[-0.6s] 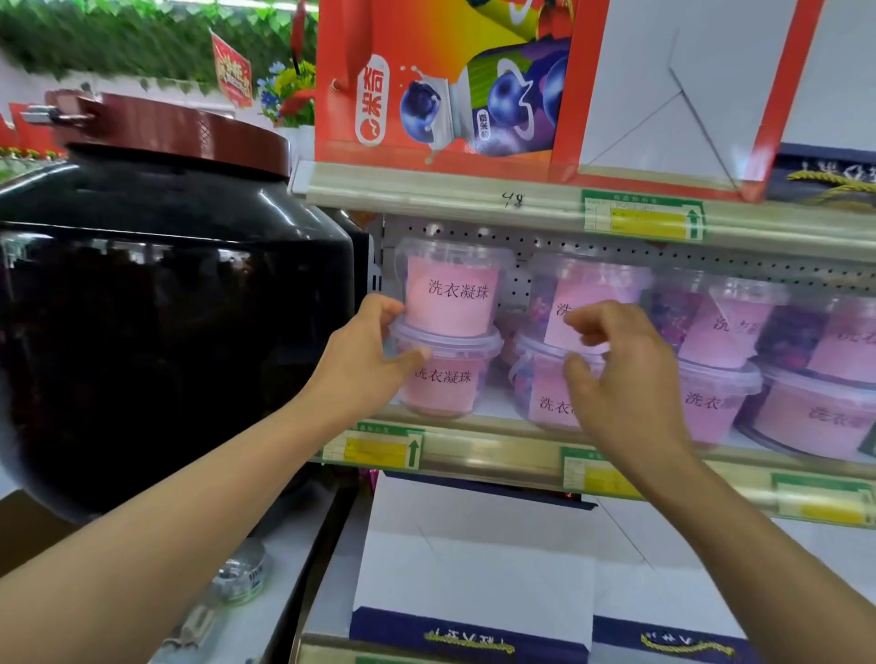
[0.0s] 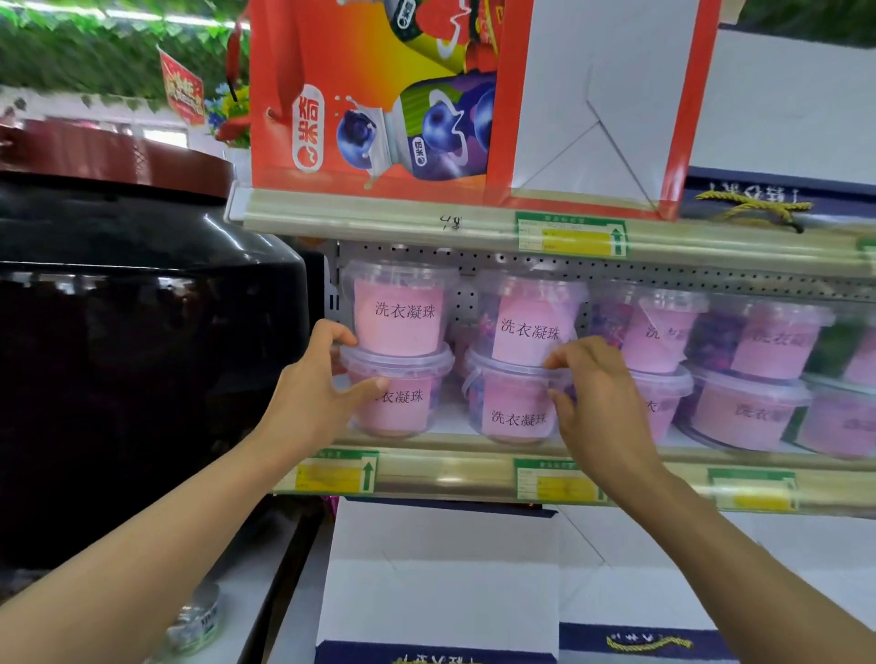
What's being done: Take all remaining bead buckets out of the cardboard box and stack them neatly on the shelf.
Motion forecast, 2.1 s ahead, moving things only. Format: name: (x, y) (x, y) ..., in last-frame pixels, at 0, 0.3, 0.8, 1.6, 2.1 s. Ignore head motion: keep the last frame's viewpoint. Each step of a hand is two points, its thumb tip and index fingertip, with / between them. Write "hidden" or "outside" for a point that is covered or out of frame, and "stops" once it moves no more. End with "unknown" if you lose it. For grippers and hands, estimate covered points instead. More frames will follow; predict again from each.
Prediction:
pink laundry bead bucket: (396, 393) (394, 393) (426, 390) stops
left hand: (388, 378)/(358, 345) (384, 381)/(358, 351) (438, 393)/(438, 328) (673, 459)/(674, 387) (685, 486)/(683, 408)
right hand: (556, 395)/(549, 370) (556, 401)/(549, 373) (645, 410)/(653, 362) (837, 443)/(831, 390) (825, 470)/(825, 389)

